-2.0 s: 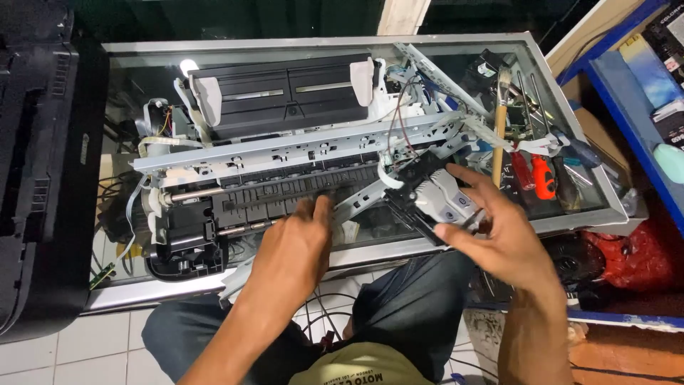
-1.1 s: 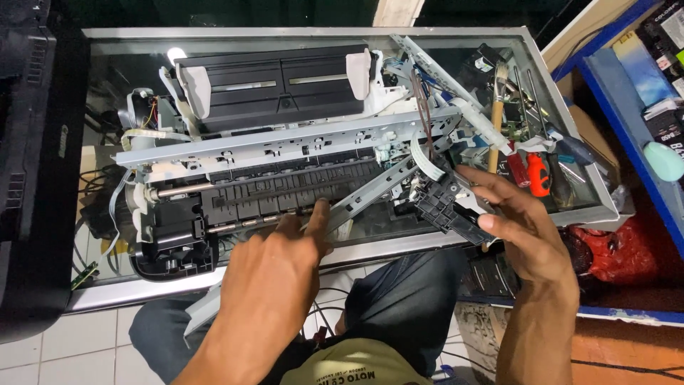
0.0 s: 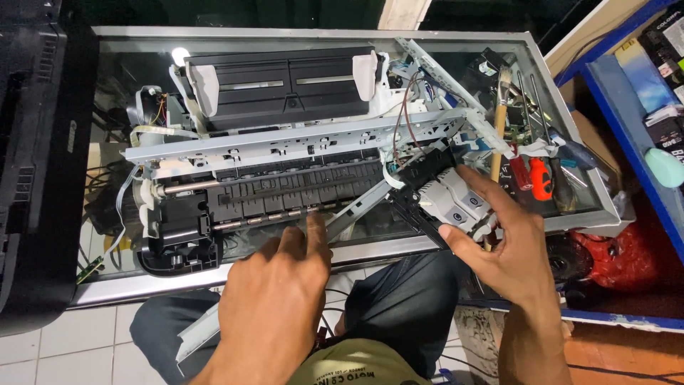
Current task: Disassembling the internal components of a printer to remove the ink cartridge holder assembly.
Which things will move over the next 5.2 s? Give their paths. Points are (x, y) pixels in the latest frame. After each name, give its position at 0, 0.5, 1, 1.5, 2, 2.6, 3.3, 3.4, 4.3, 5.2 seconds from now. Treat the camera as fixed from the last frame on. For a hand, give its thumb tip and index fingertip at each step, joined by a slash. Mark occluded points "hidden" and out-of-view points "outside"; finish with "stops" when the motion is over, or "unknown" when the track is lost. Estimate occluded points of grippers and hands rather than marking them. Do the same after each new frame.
black and grey ink cartridge holder: (442, 200) (438, 202) (433, 204) (432, 207) (425, 209) (488, 185) (507, 173) stops
long slotted metal rail: (326, 230) (329, 233) (324, 233) (321, 239) (313, 235) (288, 248) (289, 259) (289, 259) (294, 260) (287, 267)
left hand: (288, 293)/(310, 213) (305, 260)/(308, 248) (293, 261)/(301, 249) (287, 278)/(299, 234) (285, 263)/(298, 231) (277, 280)/(269, 234) (265, 293)/(255, 255) (265, 291)/(255, 253) (271, 296)/(260, 252) (279, 289)/(262, 262)
right hand: (446, 230)/(462, 170) (440, 232)/(464, 170) (434, 235)/(452, 178) (430, 233)/(453, 178) (418, 235)/(448, 181) (484, 210)/(518, 161) (507, 190)/(529, 152) (509, 190)/(527, 152) (505, 192)/(527, 153) (493, 200)/(533, 147)

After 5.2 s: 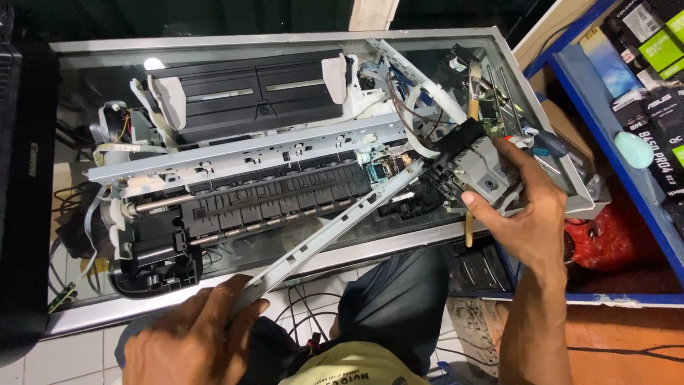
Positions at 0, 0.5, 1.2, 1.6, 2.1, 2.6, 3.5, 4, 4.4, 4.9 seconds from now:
black and grey ink cartridge holder: (477, 169) (468, 171) (470, 141) (459, 146) (454, 134) (435, 142) (426, 145) (425, 144) (426, 147) (431, 144)
long slotted metal rail: (267, 278) (259, 274) (270, 231) (270, 204) (258, 230) (265, 232) (263, 237) (260, 239) (263, 235) (255, 238)
left hand: (260, 302)/(241, 275) (245, 297)/(231, 272) (258, 257)/(235, 237) (270, 217)/(262, 197) (356, 177)/(348, 166) (363, 178)/(355, 160) (356, 189)/(350, 170) (352, 192)/(349, 172) (347, 195)/(349, 171) (340, 195)/(344, 163)
right hand: (468, 195)/(502, 140) (457, 203)/(496, 144) (453, 183)/(491, 101) (446, 182)/(463, 110) (425, 168)/(474, 100) (409, 175)/(454, 110) (407, 180)/(442, 111) (404, 179)/(441, 105) (402, 179)/(445, 108) (404, 177)/(448, 106)

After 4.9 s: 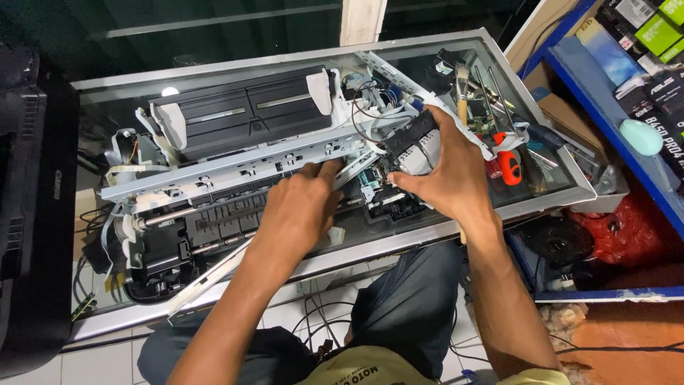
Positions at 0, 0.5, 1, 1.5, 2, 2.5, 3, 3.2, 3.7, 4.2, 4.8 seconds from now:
black and grey ink cartridge holder: (415, 145) (420, 144) (426, 142) (425, 141) (419, 144) (418, 144) (418, 145) (420, 147) (417, 128) (396, 105) (390, 119)
long slotted metal rail: (254, 244) (301, 206) (300, 205) (301, 204) (301, 206) (300, 206) (301, 206) (308, 203) (293, 207) (292, 211) (281, 213)
left hand: (332, 200)/(334, 170) (307, 222)/(300, 207) (304, 224)/(298, 208) (307, 220)/(300, 205) (304, 223)/(296, 209) (303, 224)/(297, 212) (303, 225)/(297, 209) (269, 233)/(295, 202) (298, 221)/(289, 192) (296, 218)/(288, 247) (283, 220)/(294, 231)
right hand: (390, 178)/(428, 108) (396, 179)/(434, 107) (401, 174)/(441, 96) (399, 172)/(438, 95) (394, 177)/(432, 100) (393, 175)/(431, 100) (394, 180)/(433, 103) (398, 182)/(437, 98) (442, 186)/(422, 99) (405, 161)/(405, 80) (408, 171)/(414, 79)

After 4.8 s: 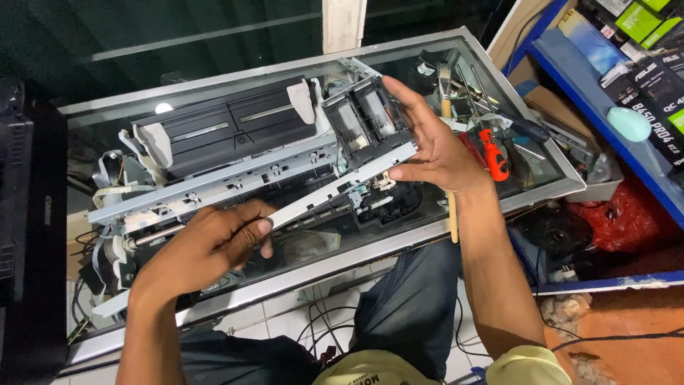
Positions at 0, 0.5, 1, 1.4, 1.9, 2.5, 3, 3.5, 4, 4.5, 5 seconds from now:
black and grey ink cartridge holder: (369, 123) (368, 129) (363, 140) (362, 141) (363, 141) (363, 144) (361, 147) (362, 143) (361, 142) (360, 143) (367, 140)
long slotted metal rail: (267, 222) (266, 229) (257, 237) (256, 238) (257, 237) (261, 239) (259, 240) (255, 240) (252, 240) (254, 237) (256, 224)
left hand: (270, 229)/(282, 239) (271, 238)/(282, 228) (262, 245)/(274, 231) (261, 250)/(268, 229) (265, 250)/(271, 229) (267, 246)/(265, 264) (265, 251)/(274, 245) (261, 253)/(271, 233) (261, 252)/(264, 235) (261, 254)/(267, 228) (266, 232)/(266, 211)
right hand: (389, 174)/(389, 83) (409, 169)/(390, 92) (405, 145)/(388, 109) (401, 146)/(386, 112) (400, 145)/(378, 125) (398, 145)/(377, 130) (399, 149)/(378, 131) (399, 146)/(381, 127) (397, 147)/(384, 122) (396, 151)/(379, 126) (403, 148)/(392, 119)

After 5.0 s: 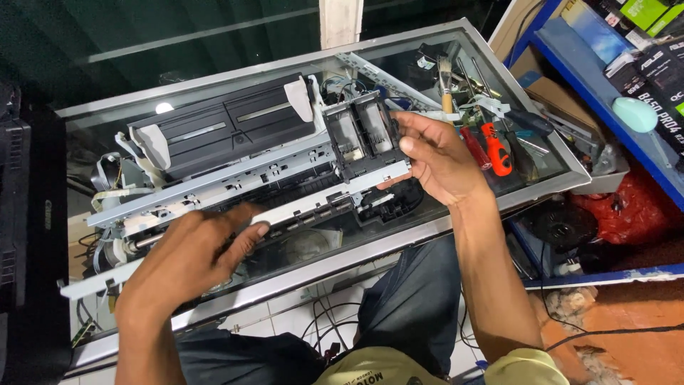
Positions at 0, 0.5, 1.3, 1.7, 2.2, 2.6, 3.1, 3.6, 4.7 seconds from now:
black and grey ink cartridge holder: (364, 137) (368, 132) (357, 121) (358, 116) (357, 123) (359, 123) (357, 124) (356, 125) (352, 129)
long slotted metal rail: (254, 225) (240, 209) (199, 200) (210, 179) (194, 188) (190, 189) (190, 191) (191, 196) (193, 190)
left hand: (264, 233)/(264, 211) (269, 230)/(268, 201) (303, 189)/(307, 175) (292, 181)/(310, 163) (281, 190)/(312, 166) (277, 196)/(316, 164) (273, 197)/(316, 165) (281, 198)/(317, 169) (264, 203)/(307, 159)
right hand: (402, 145)/(390, 115) (409, 138)/(393, 88) (388, 158)/(384, 99) (378, 169)/(387, 94) (383, 173)/(386, 101) (389, 171)/(387, 104) (384, 171)/(386, 106) (382, 170)/(384, 106) (380, 175)/(384, 118)

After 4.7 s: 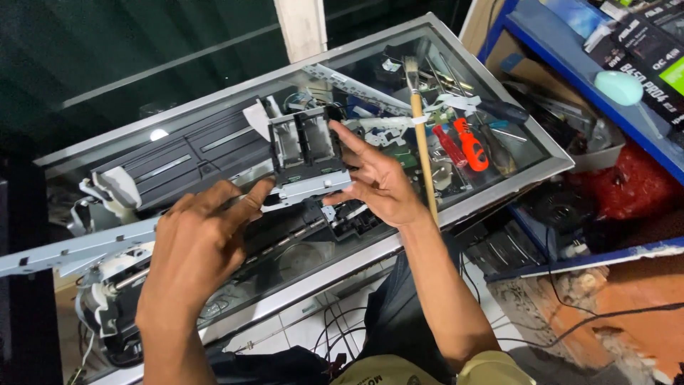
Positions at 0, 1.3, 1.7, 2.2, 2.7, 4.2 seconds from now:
black and grey ink cartridge holder: (307, 145) (302, 148) (315, 158) (334, 208) (336, 219) (328, 228)
long slotted metal rail: (150, 229) (189, 229) (185, 243) (187, 262) (195, 275) (210, 249)
left hand: (228, 230)/(265, 182) (249, 219)/(261, 148) (302, 218)/(253, 157) (285, 235)/(271, 186) (266, 228)/(275, 200) (256, 217)/(269, 196)
right hand: (342, 187)/(337, 130) (359, 195)/(332, 137) (359, 205)/(358, 155) (350, 214)/(340, 166) (407, 209)/(390, 173) (324, 277)/(343, 183)

